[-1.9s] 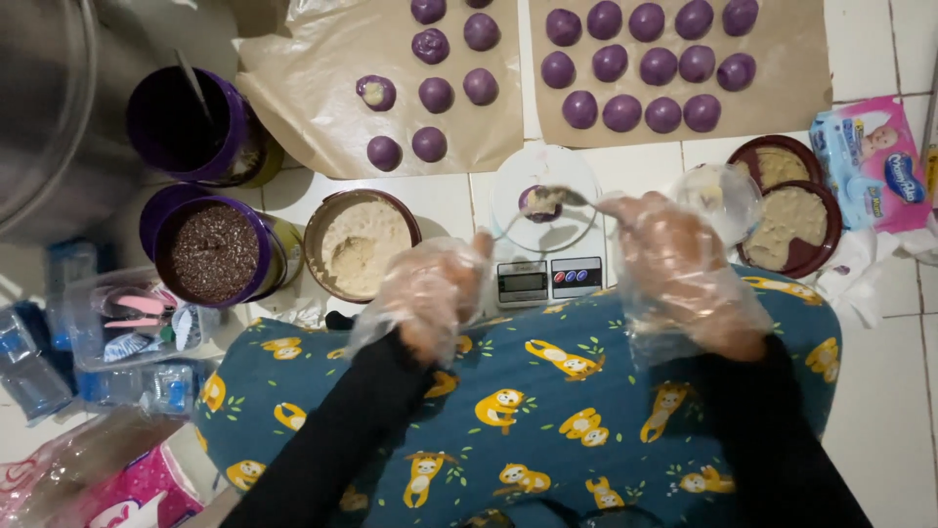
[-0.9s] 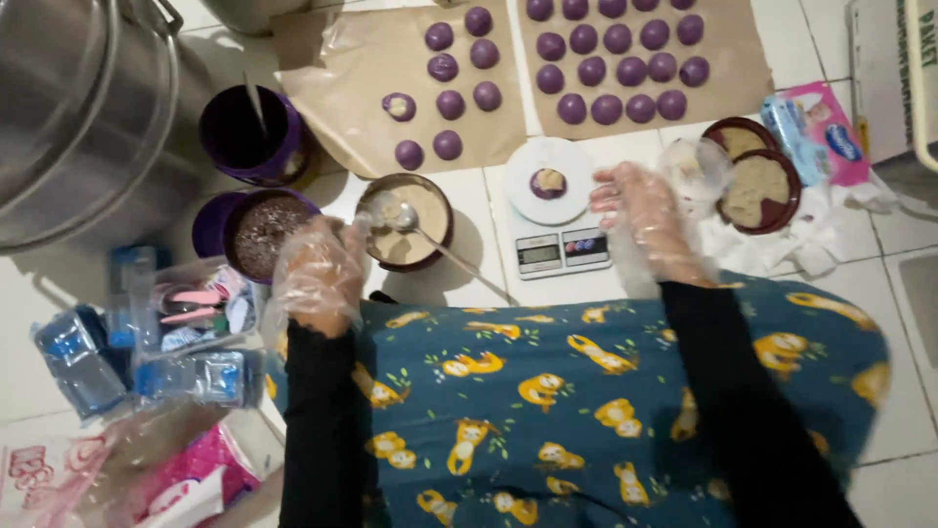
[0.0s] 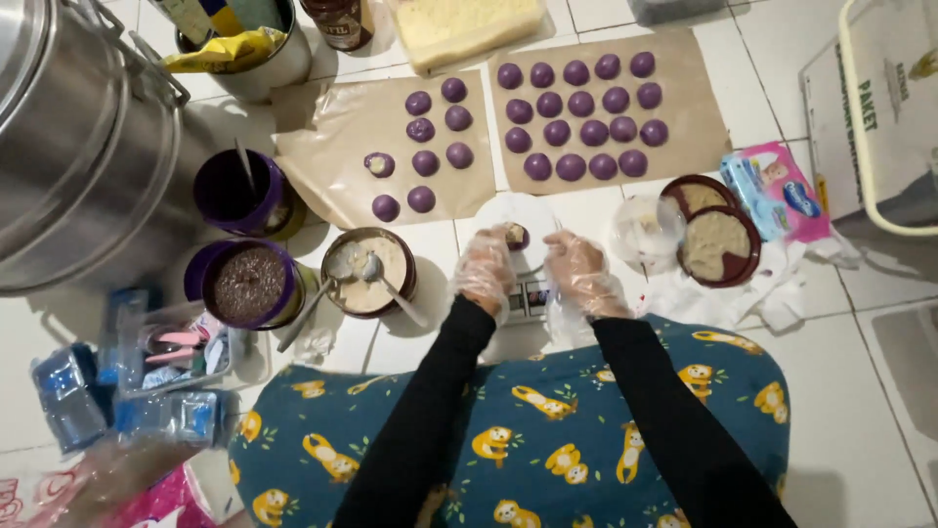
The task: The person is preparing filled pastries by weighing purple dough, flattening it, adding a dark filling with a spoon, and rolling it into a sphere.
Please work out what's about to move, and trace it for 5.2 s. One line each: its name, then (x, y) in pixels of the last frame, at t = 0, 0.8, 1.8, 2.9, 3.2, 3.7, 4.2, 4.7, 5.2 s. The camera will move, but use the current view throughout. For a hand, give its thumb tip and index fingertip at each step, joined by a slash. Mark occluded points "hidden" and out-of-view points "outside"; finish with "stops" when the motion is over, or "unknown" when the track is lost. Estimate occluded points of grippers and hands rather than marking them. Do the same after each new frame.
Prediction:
purple dough ball: (514, 236) (516, 232) (518, 211) (509, 240) (504, 238) (509, 223) (504, 227) stops
left hand: (495, 258)/(507, 231) (501, 228)/(495, 230) (473, 190)/(460, 174) (519, 204)/(525, 214) (507, 205)/(525, 219) (506, 180)/(514, 174) (484, 185)/(531, 198) (496, 190)/(514, 217) (489, 203)/(510, 230)
right hand: (553, 250)/(545, 236) (533, 232)/(535, 225) (553, 197)/(556, 188) (508, 230)/(503, 213) (505, 227)/(501, 217) (498, 227)/(509, 197) (508, 218)/(507, 197) (520, 212)/(520, 191) (503, 230)/(502, 206)

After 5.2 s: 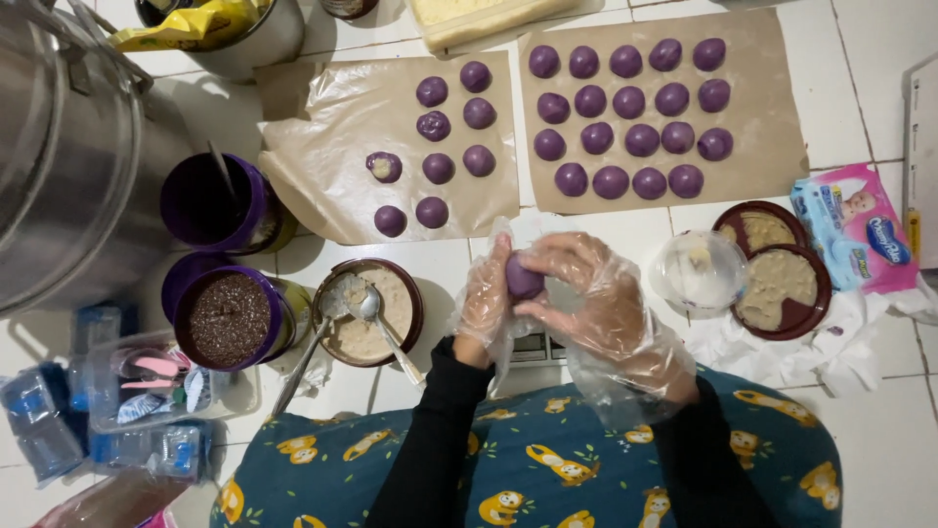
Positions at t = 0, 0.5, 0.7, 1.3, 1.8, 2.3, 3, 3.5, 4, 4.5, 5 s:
purple dough ball: (525, 276) (523, 276) (532, 281) (529, 276) (524, 297) (561, 264) (488, 203) stops
purple dough ball: (432, 125) (432, 125) (432, 125) (432, 125) (432, 125) (432, 125) (432, 125) (433, 127) (430, 104) (538, 258) (566, 254)
left hand: (509, 238)/(533, 269) (497, 234)/(533, 269) (526, 239)/(558, 247) (517, 230)/(538, 250) (510, 230)/(551, 284) (512, 229)/(568, 254) (445, 245)/(461, 234) (427, 248)/(451, 236) (437, 243)/(456, 231) (525, 219)/(538, 233) (544, 252)/(528, 236)
right hand: (529, 294)/(529, 261) (523, 296)/(524, 261) (544, 272)/(540, 261) (540, 283)/(530, 263) (535, 309)/(528, 285) (534, 280)/(544, 246) (478, 215)/(477, 182) (457, 125)/(419, 121) (420, 113)/(430, 102) (529, 266)/(534, 224) (556, 255)/(564, 243)

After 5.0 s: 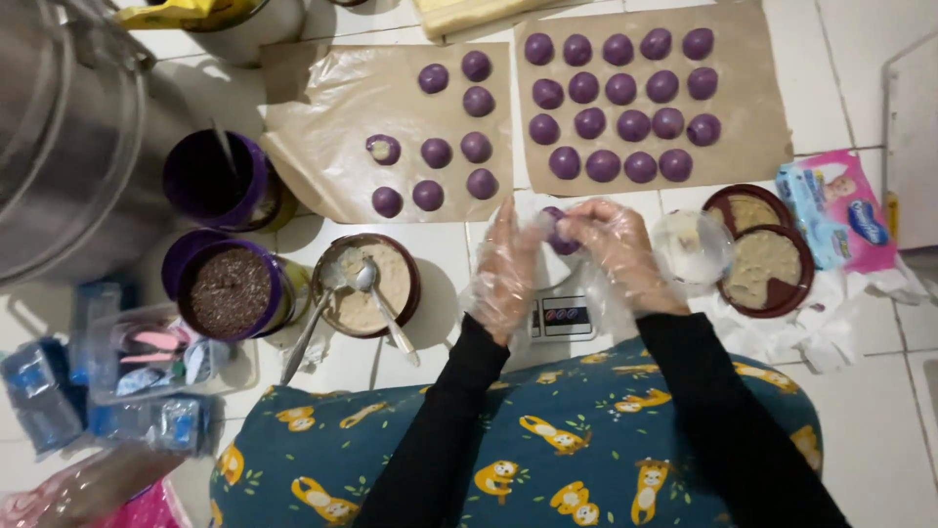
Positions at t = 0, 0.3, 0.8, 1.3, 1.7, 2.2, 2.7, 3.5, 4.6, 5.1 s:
metal spoon: (312, 320) (312, 320) (338, 289) (336, 263) (335, 254) (333, 249) (287, 245) (524, 267) (517, 266) (517, 270)
metal spoon: (388, 314) (395, 298) (405, 273) (378, 280) (374, 284) (376, 308) (457, 281) (592, 263) (592, 270) (612, 276)
left hand: (536, 218)/(522, 208) (443, 230)/(431, 201) (345, 312)/(340, 311) (348, 277)/(347, 287) (339, 265)/(349, 275) (338, 263)/(347, 271) (300, 281)/(310, 285) (485, 289)/(504, 269) (479, 271)/(483, 274) (459, 268)/(480, 266)
right hand: (548, 227)/(555, 216) (542, 258)/(529, 233) (412, 294)/(406, 272) (390, 313)/(392, 303) (371, 286)/(385, 289) (367, 317)/(380, 326) (467, 302)/(461, 292) (600, 277)/(595, 271) (598, 280)/(593, 277) (630, 276)/(620, 281)

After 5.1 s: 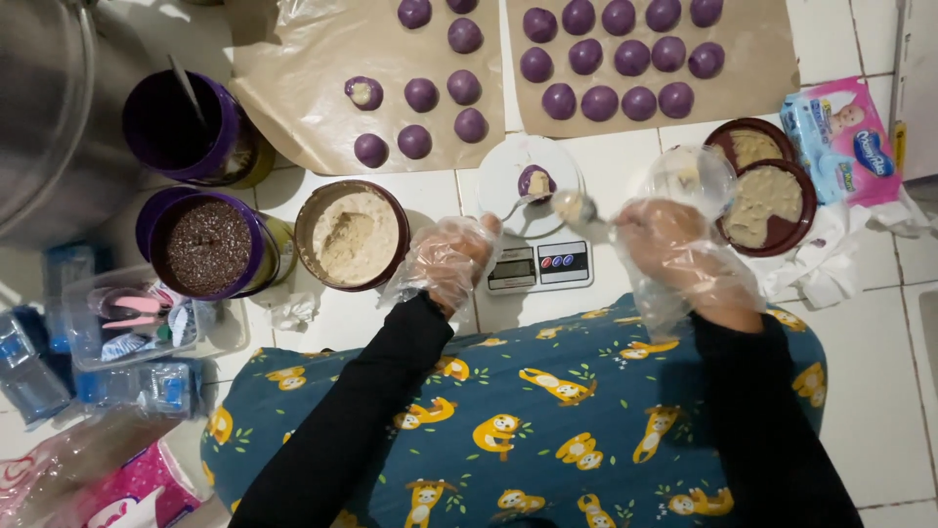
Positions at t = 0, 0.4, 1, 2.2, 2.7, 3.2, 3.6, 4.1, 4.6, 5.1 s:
metal spoon: (507, 217) (506, 211) (315, 250) (299, 248) (506, 197) (516, 204) (510, 203) (500, 205) (493, 196) (374, 218)
metal spoon: (607, 221) (588, 190) (385, 253) (411, 245) (596, 203) (599, 200) (597, 207) (615, 175) (628, 177) (507, 197)
left hand: (447, 217)/(468, 215) (420, 229)/(484, 214) (313, 264)/(296, 256) (294, 275)/(288, 279) (470, 186)/(459, 194) (492, 206)/(477, 216) (493, 214)/(477, 225) (430, 205)/(470, 199) (458, 236)/(472, 212) (374, 259)/(369, 243)
right hand: (626, 219)/(615, 226) (646, 191)/(616, 181) (416, 247)/(393, 243) (438, 260)/(418, 221) (609, 205)/(599, 200) (612, 198)/(597, 201) (610, 198)/(597, 202) (676, 202)/(651, 183) (623, 172)/(623, 186) (549, 228)/(516, 204)

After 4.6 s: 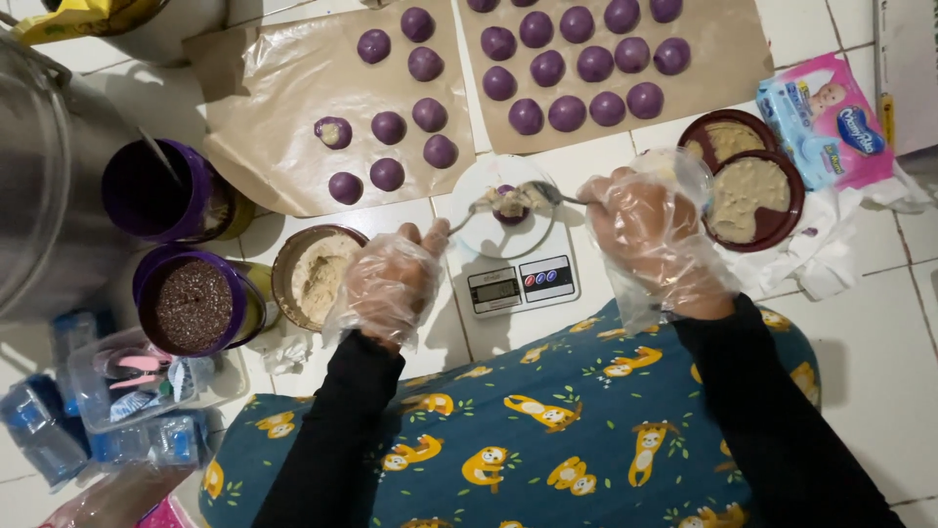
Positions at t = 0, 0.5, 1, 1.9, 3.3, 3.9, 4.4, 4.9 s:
purple dough ball: (510, 207) (510, 207) (511, 208) (512, 211) (519, 208) (505, 255) (498, 267) (499, 254)
metal spoon: (460, 224) (325, 272) (286, 325) (279, 337) stops
metal spoon: (577, 201) (459, 232) (369, 311) stops
left hand: (429, 268)/(442, 242) (329, 313)/(327, 295) (263, 327)/(240, 319) (492, 216)/(489, 217) (524, 240)/(525, 207) (508, 221)/(527, 231) (496, 213)/(531, 229) (451, 205)/(514, 184)
right hand: (573, 195)/(577, 209) (508, 258)/(472, 237) (497, 223)/(485, 224) (533, 211)/(533, 201) (511, 247)/(532, 207) (492, 289)/(493, 237) (499, 277)/(491, 255) (513, 249)/(524, 213)

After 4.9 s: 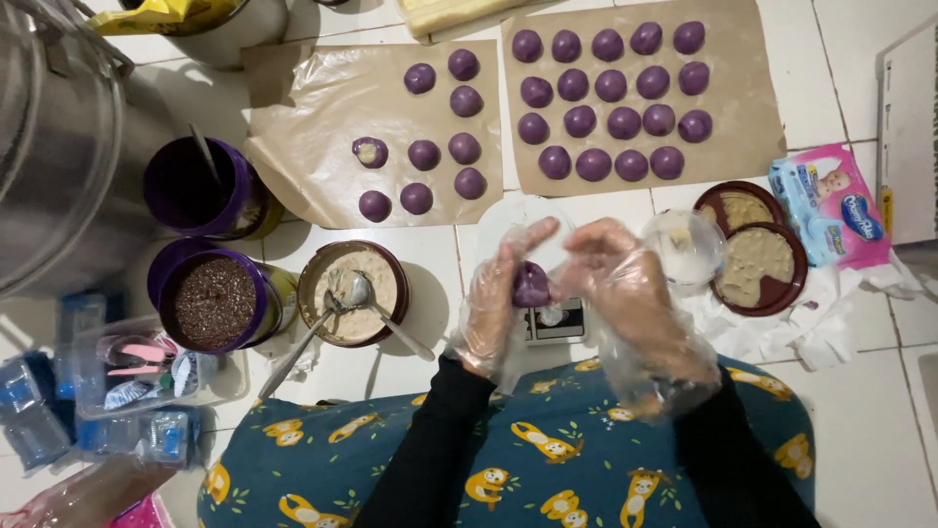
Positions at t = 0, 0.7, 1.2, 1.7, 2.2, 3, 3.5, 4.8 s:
purple dough ball: (531, 285) (527, 272) (530, 277) (525, 278) (520, 283) (536, 284) (527, 285) (545, 257)
left hand: (499, 235)/(551, 221) (453, 237)/(547, 223) (506, 238)/(537, 279) (505, 235)/(541, 273) (494, 234)/(534, 272) (538, 241)/(560, 252) (517, 233)/(544, 278) (482, 219)/(570, 239)
right hand: (547, 282)/(560, 250) (522, 301)/(537, 238) (547, 283)/(545, 256) (538, 291)/(532, 260) (537, 291)/(528, 273) (551, 279)/(542, 261) (541, 285)/(535, 254) (527, 287)/(535, 218)

